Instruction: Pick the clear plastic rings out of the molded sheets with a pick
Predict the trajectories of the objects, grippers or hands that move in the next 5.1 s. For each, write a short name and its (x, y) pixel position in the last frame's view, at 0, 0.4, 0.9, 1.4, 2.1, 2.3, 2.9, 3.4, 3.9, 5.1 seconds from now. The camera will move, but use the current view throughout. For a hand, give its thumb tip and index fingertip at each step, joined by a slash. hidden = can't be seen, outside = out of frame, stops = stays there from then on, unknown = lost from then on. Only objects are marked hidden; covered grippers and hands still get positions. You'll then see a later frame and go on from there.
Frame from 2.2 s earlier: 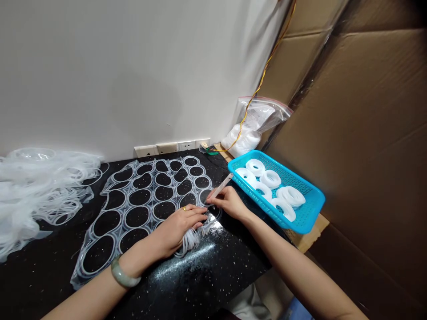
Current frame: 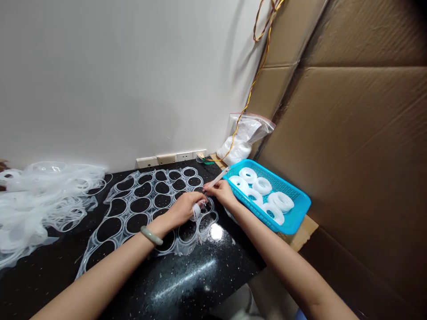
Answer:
flat metal pick: (216, 180) (217, 179) (216, 194) (219, 192) (210, 183) (210, 182) (210, 184) (207, 188) (210, 167) (201, 175)
clear molded plastic sheet: (150, 212) (149, 212) (156, 209) (156, 209) (156, 209) (157, 204) (152, 206) (149, 204) (144, 211) (153, 209)
large bunch of clear rings: (196, 212) (196, 229) (162, 228) (162, 226) (163, 208) (177, 216) (182, 225) (183, 224) (182, 223) (184, 212)
left hand: (204, 202)/(207, 205) (204, 216)/(209, 219) (179, 201)/(182, 197) (185, 201)/(185, 198) (181, 189)/(190, 194) (190, 202)/(197, 203) (193, 210)/(202, 207) (193, 210)/(202, 207) (193, 210)/(201, 209) (190, 198)/(196, 197)
right hand: (203, 188)/(204, 187) (206, 189)/(205, 188) (205, 207)/(205, 209) (207, 198)/(206, 198) (198, 193)/(199, 194) (198, 193)/(199, 194) (199, 193)/(200, 194) (199, 196)/(197, 198) (210, 171)/(207, 172) (192, 185)/(191, 185)

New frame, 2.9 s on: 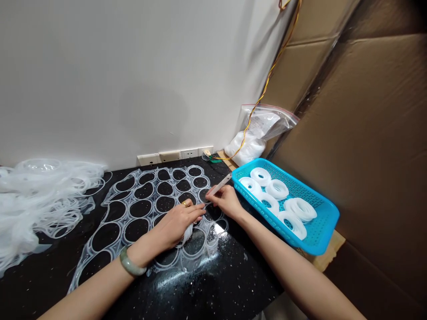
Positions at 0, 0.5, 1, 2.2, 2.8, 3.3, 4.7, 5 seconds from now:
flat metal pick: (218, 187) (215, 191) (218, 167) (208, 175) (210, 158) (226, 133) (201, 165) (198, 167)
large bunch of clear rings: (187, 234) (187, 232) (186, 232) (189, 217) (187, 216) (187, 217) (184, 203) (186, 201)
left hand: (199, 217)/(209, 213) (199, 216)/(209, 213) (198, 218)/(208, 216) (195, 203)/(203, 201) (195, 203)/(203, 202) (196, 203)/(203, 203) (190, 190)/(197, 188) (191, 188)/(197, 187)
right hand: (206, 196)/(206, 198) (205, 200)/(204, 202) (218, 171)/(214, 172) (198, 186)/(197, 186) (210, 160)/(208, 163) (223, 137)/(222, 138) (193, 176)/(193, 175) (194, 177)/(192, 176)

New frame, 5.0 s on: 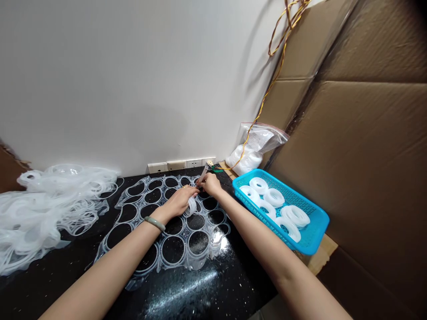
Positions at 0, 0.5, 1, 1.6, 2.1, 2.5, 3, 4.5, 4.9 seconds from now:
flat metal pick: (203, 175) (205, 163) (222, 143) (192, 201) (195, 214) (188, 193) outside (212, 197) (212, 197)
clear molded plastic sheet: (167, 218) (168, 220) (168, 221) (163, 244) (160, 233) (162, 233) hidden hidden hidden
large bunch of clear rings: (191, 206) (191, 206) (188, 204) (143, 256) (71, 298) (107, 283) hidden (163, 249) (157, 255)
left hand: (196, 194)/(202, 194) (195, 195)/(202, 194) (196, 190)/(201, 187) (163, 233)/(172, 221) (109, 261)/(113, 265) (127, 256)/(116, 272) unknown
right hand: (198, 184)/(197, 184) (208, 164)/(205, 167) (213, 153)/(213, 153) (175, 227)/(174, 220) (187, 235)/(187, 229) (180, 213)/(184, 209) unknown

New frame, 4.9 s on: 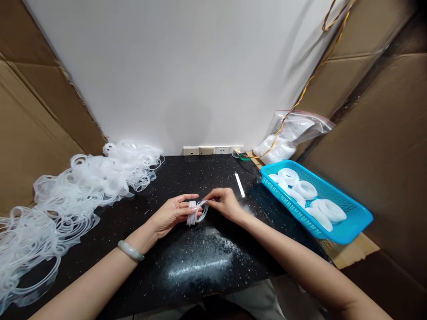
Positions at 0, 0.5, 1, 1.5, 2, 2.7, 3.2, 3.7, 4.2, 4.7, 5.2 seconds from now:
large bunch of clear rings: (194, 212) (184, 207) (173, 197) (176, 199) (192, 192) (195, 189) (175, 192) stops
small bunch of clear rings: hidden (210, 202) (212, 198) (216, 195) stops
single clear ring: hidden hidden hidden hidden hidden hidden hidden hidden hidden (222, 190) (214, 178)
left hand: (198, 210)/(197, 196) (189, 200)/(187, 192) (180, 191)/(178, 186) (182, 193)/(181, 191) (205, 198)/(202, 195) (204, 188)/(202, 189) (183, 189)/(179, 186) (182, 193)/(179, 190) (180, 193)/(180, 188) (179, 193)/(180, 187) (174, 191)/(174, 182)
right hand: (206, 202)/(203, 202) (215, 197)/(214, 198) (219, 191)/(218, 191) (227, 189)/(225, 189) (233, 189)/(230, 189) (235, 184)/(232, 183) (233, 188)/(230, 188) (234, 191)/(231, 192) (226, 187)/(223, 187) (225, 189)/(222, 188) (217, 173)/(215, 173)

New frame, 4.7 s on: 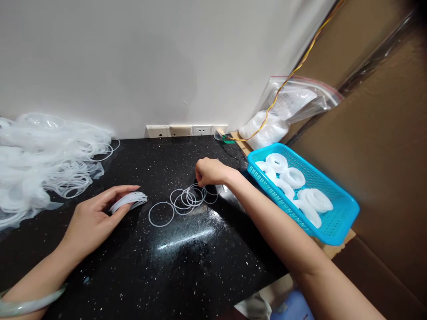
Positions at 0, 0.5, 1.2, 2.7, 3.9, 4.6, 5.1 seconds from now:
large bunch of clear rings: (129, 202) (127, 201) (130, 204) (118, 204) (113, 204) (121, 209) (119, 213)
small bunch of clear rings: (188, 198) (188, 198) hidden (185, 202) (172, 192) (181, 167) (181, 167)
single clear ring: (199, 186) (188, 172) hidden hidden hidden hidden hidden
left hand: (132, 201)/(137, 189) (125, 198)/(127, 182) (123, 203)/(134, 196) (111, 198)/(126, 189) (118, 199)/(122, 182) (124, 203)/(128, 185) (131, 207)/(137, 195)
right hand: (203, 184)/(199, 183) (192, 165)/(190, 165) unknown

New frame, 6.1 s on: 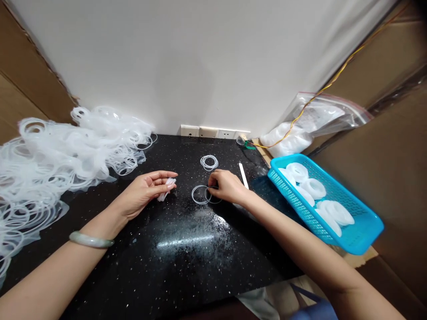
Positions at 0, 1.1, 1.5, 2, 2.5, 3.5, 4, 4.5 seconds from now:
large bunch of clear rings: (166, 188) (177, 193) (175, 199) (161, 192) (158, 190) stops
small bunch of clear rings: (204, 195) (213, 189) (210, 191) stops
small bunch of clear rings: hidden hidden hidden (187, 187) (188, 182) stops
left hand: (177, 187)/(177, 176) (182, 191)/(183, 178) (178, 191)/(174, 185) (168, 184)/(164, 178) (165, 182)/(162, 176) stops
right hand: (210, 190)/(211, 188) (210, 189)/(208, 178) (182, 191)/(180, 191) (193, 178)/(192, 178) (191, 170)/(190, 170) (188, 162)/(188, 161) (193, 157)/(191, 156) (181, 169)/(176, 168)

